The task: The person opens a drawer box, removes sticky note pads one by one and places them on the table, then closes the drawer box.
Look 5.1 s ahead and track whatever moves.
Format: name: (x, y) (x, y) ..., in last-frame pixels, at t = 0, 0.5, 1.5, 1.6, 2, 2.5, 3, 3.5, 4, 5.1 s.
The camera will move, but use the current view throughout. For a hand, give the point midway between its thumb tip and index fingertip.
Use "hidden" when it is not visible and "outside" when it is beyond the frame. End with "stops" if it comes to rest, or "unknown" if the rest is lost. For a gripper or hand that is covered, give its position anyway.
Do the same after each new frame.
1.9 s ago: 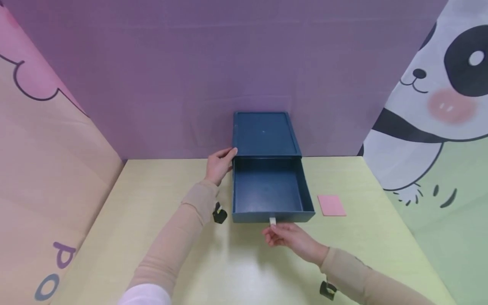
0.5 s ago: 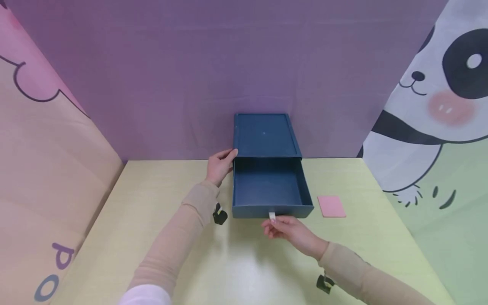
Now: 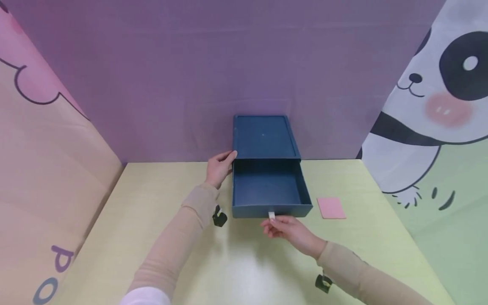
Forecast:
dark blue drawer with white pull tab: (270, 190) (270, 189) (270, 187) (270, 187) (270, 186) (269, 184) (269, 182) (268, 178) (268, 176) (267, 173)
right hand: (266, 223) (266, 221) (265, 218) (265, 217) (265, 215) (264, 208) (263, 202) (261, 194) (261, 190) (262, 185)

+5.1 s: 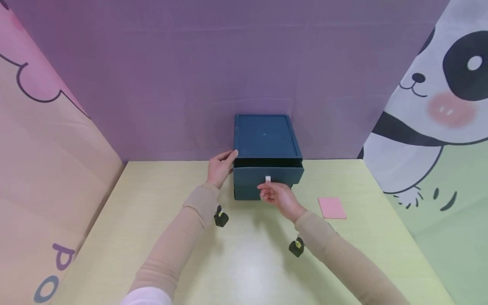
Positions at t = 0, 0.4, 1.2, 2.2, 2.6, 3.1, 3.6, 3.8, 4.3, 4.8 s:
right hand: (263, 184) (263, 182) (264, 178) (264, 173) (263, 172) (263, 173) (267, 178) (268, 183) (267, 193) (268, 194)

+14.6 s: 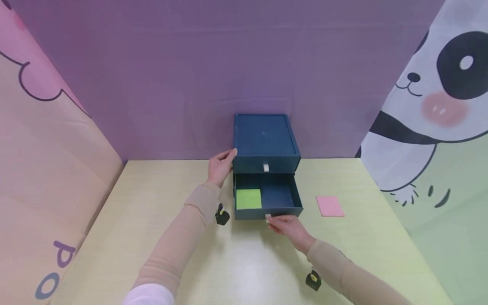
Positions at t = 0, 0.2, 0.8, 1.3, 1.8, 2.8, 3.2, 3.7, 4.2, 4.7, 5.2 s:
right hand: (268, 220) (268, 221) (268, 226) (269, 228) (269, 232) (269, 239) (269, 244) (268, 257) (257, 222) (251, 201) (248, 199)

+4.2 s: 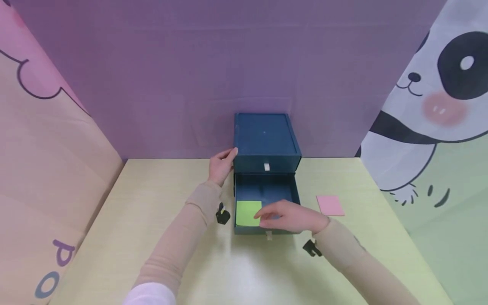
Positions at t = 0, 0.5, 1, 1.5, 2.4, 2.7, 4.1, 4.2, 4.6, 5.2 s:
green sticky note pad: (249, 213) (249, 213) (249, 213) (249, 213) (252, 210) (253, 211) (254, 206) (254, 206) (256, 203) (258, 201)
right hand: (258, 222) (251, 200) (248, 198) (251, 200) (257, 207) (257, 208) (256, 199) (255, 198) (257, 197) (261, 192)

